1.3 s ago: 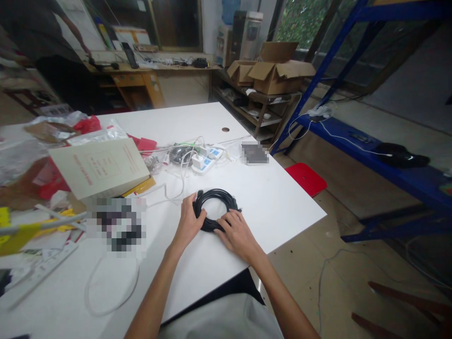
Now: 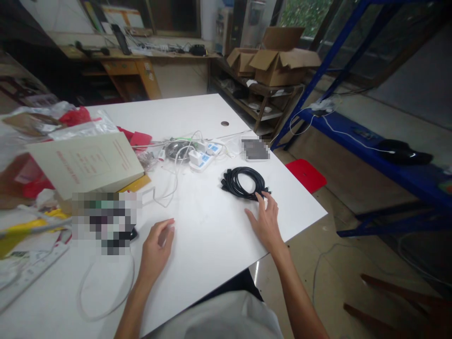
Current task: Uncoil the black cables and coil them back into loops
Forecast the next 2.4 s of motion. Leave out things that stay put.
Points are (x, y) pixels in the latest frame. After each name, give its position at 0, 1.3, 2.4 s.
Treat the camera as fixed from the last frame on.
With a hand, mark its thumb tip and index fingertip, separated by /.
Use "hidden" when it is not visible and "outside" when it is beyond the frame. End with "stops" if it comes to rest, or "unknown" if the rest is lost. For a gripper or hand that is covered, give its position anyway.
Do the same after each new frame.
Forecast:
right hand: (247, 208)/(255, 193) (258, 225)/(259, 220) (258, 224)/(259, 220)

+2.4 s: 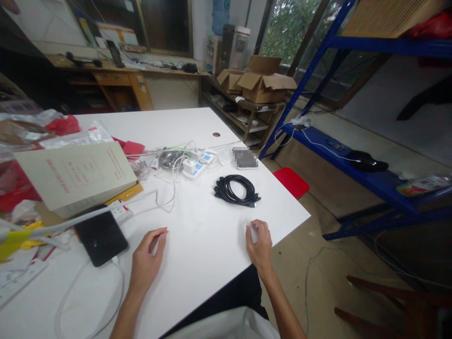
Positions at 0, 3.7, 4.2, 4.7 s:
black cable: (236, 190) (291, 161) (213, 211) (196, 226)
right hand: (250, 228)/(251, 224) (313, 165)/(300, 176) (201, 235)/(208, 238) (175, 268)/(177, 259)

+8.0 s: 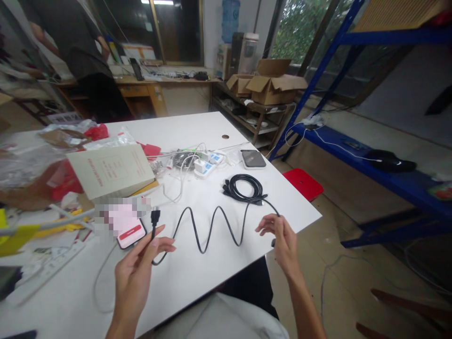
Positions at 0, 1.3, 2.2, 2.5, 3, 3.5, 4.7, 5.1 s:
black cable: (212, 226) (204, 241) (206, 237) (204, 229) (207, 227) (208, 216) stops
black cable: (244, 188) (244, 188) (244, 188) (244, 188) (244, 188) (245, 186) (260, 173) (296, 161)
left hand: (157, 241)/(159, 228) (190, 237)/(196, 225) (198, 232)/(198, 230) (197, 234)/(180, 219) (199, 248)/(201, 236) (203, 234)/(200, 219) (197, 231)/(194, 218) (197, 236)/(192, 221)
right hand: (278, 219)/(265, 219) (213, 269)/(207, 268) (217, 259)/(212, 256) (224, 243)/(214, 240) (236, 226)/(228, 215) (242, 200)/(241, 195) (273, 170)/(270, 179) (345, 163)/(325, 175)

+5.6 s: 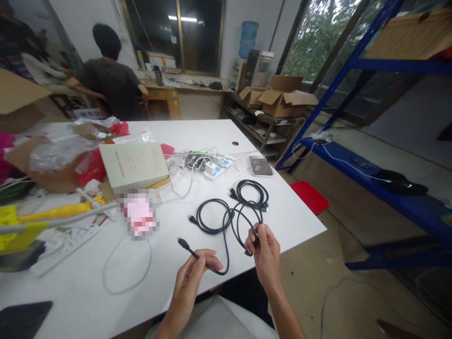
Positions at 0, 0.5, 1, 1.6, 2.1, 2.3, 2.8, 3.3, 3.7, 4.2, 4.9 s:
black cable: (240, 231) (233, 232) (234, 233) (215, 258) (225, 237) (223, 225) (213, 214) stops
left hand: (201, 258)/(213, 256) (146, 252)/(163, 247) (152, 254)/(168, 246) (201, 241)/(209, 234) (196, 228)/(199, 257) (212, 222)/(212, 230) (201, 215)/(196, 202) (203, 214)/(203, 206) (201, 215)/(203, 209) (200, 213)/(200, 208) (198, 213)/(197, 208)
right hand: (262, 226)/(253, 233) (314, 235)/(300, 232) (311, 237)/(297, 235) (219, 284)/(215, 282) (242, 263)/(226, 259) (238, 247)/(224, 243) (227, 229)/(219, 223) (241, 211)/(240, 202) (244, 204)/(244, 200) (246, 202)/(246, 201) (259, 202)/(259, 200)

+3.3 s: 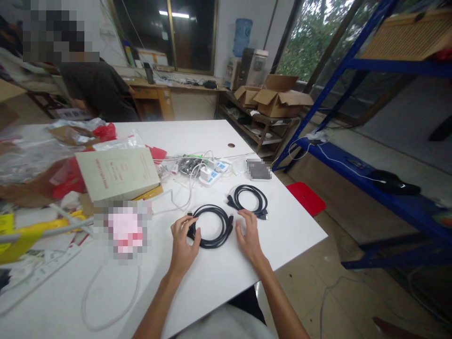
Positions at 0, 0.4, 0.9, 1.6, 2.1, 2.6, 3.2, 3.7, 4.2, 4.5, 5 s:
black cable: (249, 201) (249, 200) (250, 199) (252, 201) (271, 211) (272, 231) (231, 243) (256, 246) (268, 245) (256, 246) (209, 274)
left hand: (198, 229)/(199, 219) (196, 229)/(198, 222) (195, 228)/(195, 221) (193, 227)/(192, 222) (200, 237)/(200, 229) (210, 244)/(213, 239) (226, 248)/(228, 244) (162, 246)/(167, 241) (153, 255)/(156, 246) (165, 257)/(168, 251) (190, 262)/(203, 255)
right hand: (239, 222)/(238, 212) (243, 212)/(242, 208) (245, 211)/(244, 209) (258, 211)/(258, 208) (285, 223)/(277, 221) (282, 245)/(273, 239) (241, 265)/(229, 256) (347, 249)/(329, 250) (411, 272)/(377, 270) (353, 257)/(332, 257) (213, 304)/(206, 299)

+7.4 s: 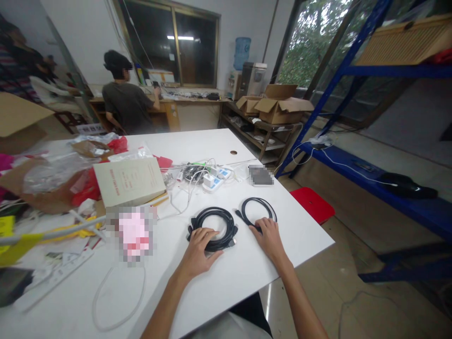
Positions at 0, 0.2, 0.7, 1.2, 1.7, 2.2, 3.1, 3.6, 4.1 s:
black cable: (258, 213) (260, 218) (272, 218) (247, 252) (265, 235) (275, 230) (219, 259) (225, 245) (210, 218)
left hand: (220, 250)/(220, 234) (221, 250)/(220, 238) (216, 241)/(216, 233) (234, 245)/(239, 242) (196, 247)/(204, 239) (159, 251)/(166, 241) (202, 242)/(212, 242) (201, 231)/(210, 244) (199, 219)/(194, 213)
right hand: (251, 227)/(255, 226) (249, 231)/(255, 232) (262, 222)/(264, 228) (248, 260)/(239, 259) (363, 248)/(343, 242) (445, 269)/(411, 260) (218, 293)/(217, 288) (219, 272)/(220, 263) (211, 234)/(212, 231)

